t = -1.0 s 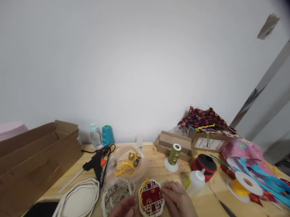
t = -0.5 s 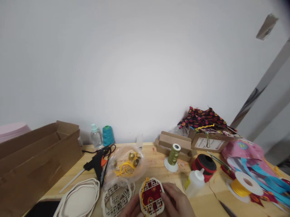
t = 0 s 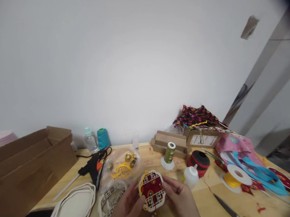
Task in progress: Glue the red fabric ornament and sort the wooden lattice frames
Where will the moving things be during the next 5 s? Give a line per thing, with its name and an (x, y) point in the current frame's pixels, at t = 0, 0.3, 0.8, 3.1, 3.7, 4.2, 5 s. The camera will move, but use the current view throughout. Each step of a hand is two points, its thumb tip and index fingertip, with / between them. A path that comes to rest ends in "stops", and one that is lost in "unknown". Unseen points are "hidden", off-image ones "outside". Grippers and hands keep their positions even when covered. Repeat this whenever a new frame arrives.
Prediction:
red fabric ornament with wooden lattice frame: (152, 190) (153, 190) (150, 194) (137, 202) (140, 201) (142, 206) (138, 205)
white glue bottle with yellow label: (190, 177) (190, 177) (190, 177) (189, 169) (170, 171) (171, 182) (169, 183)
right hand: (163, 183)/(158, 176) (164, 182)/(159, 176) (160, 188)/(155, 181) (198, 168)/(193, 154) (169, 176)/(166, 154) (160, 190)/(169, 171) (160, 189)/(167, 166)

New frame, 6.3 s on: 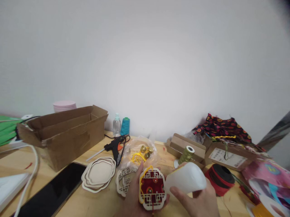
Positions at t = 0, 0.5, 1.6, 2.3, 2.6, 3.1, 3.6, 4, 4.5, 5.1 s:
red fabric ornament with wooden lattice frame: (153, 189) (152, 189) (153, 188) (154, 192) (155, 196) (157, 200) (157, 205) stops
white glue bottle with yellow label: (185, 180) (185, 181) (197, 168) (179, 184) (179, 186) (180, 188) (170, 182) (168, 183) (174, 182) (170, 181)
left hand: (148, 164)/(157, 169) (148, 164)/(157, 171) (146, 162)/(157, 168) (151, 165)/(163, 170) (153, 166)/(169, 171) (154, 166)/(172, 172) (157, 171)/(173, 181) (158, 172)/(170, 174) unknown
right hand: (174, 182)/(182, 166) (172, 183)/(182, 166) (190, 167)/(191, 160) (166, 184)/(174, 173) (162, 186)/(174, 172) (163, 189)/(173, 176) (156, 185)/(166, 178) (156, 185)/(165, 179) (159, 185)/(167, 175) (159, 184)/(168, 179)

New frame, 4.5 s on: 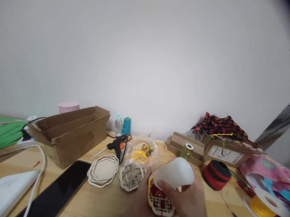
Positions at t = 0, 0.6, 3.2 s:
red fabric ornament with wooden lattice frame: (158, 196) (159, 197) (166, 197)
white glue bottle with yellow label: (174, 174) (170, 173) (205, 184)

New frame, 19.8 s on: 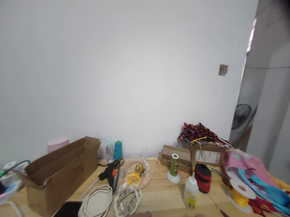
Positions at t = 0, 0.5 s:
white glue bottle with yellow label: (191, 192) (189, 185)

